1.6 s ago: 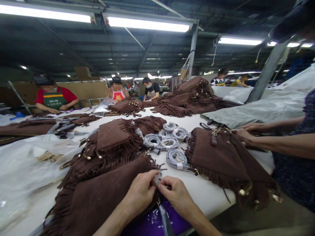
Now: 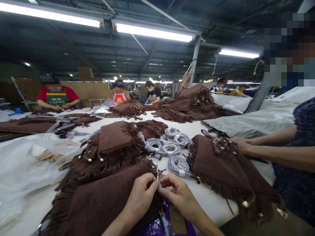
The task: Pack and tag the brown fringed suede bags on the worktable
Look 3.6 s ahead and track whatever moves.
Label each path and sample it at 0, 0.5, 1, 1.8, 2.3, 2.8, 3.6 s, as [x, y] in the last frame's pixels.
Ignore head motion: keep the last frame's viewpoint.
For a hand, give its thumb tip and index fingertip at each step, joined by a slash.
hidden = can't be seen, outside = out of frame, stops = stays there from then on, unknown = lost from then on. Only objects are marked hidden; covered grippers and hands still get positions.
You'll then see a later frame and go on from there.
brown fringed suede bag: [105, 200] [106, 199] [107, 197] [106, 198] [109, 192] [117, 182] [101, 197]
brown cardboard hang tag: [178, 220] [177, 219] [176, 218] [175, 217] hidden hidden [163, 188]
left hand: [158, 183]/[156, 192] [158, 183]/[157, 192] [158, 182]/[157, 191] [158, 187]/[157, 193] [157, 193]/[157, 193] [156, 186]/[152, 185] [155, 183]/[152, 184]
right hand: [160, 188]/[160, 188] [162, 187]/[165, 194] [162, 187]/[165, 195] [164, 183]/[164, 190] [169, 225]/[164, 221] [168, 203]/[160, 201] [171, 186]/[167, 193]

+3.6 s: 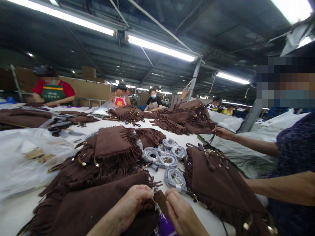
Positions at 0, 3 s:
brown fringed suede bag: [96, 206] [145, 181]
left hand: [154, 196]/[151, 197] [153, 213]/[151, 208]
right hand: [169, 201]/[165, 208] [162, 190]/[155, 185]

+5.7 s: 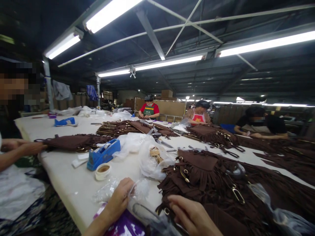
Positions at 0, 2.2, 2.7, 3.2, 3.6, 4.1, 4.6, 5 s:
brown fringed suede bag: [226, 222] outside outside outside outside outside outside outside

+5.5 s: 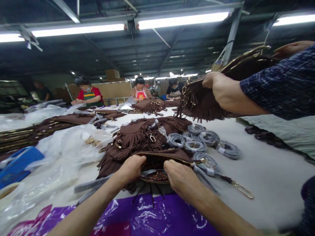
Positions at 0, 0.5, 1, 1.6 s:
left hand: [139, 166]/[144, 168] [138, 166]/[142, 167] [137, 166]/[143, 168] [138, 163]/[138, 168]
right hand: [171, 169]/[167, 173] [158, 166]/[156, 171] [154, 167]/[153, 173] [148, 166]/[142, 165]

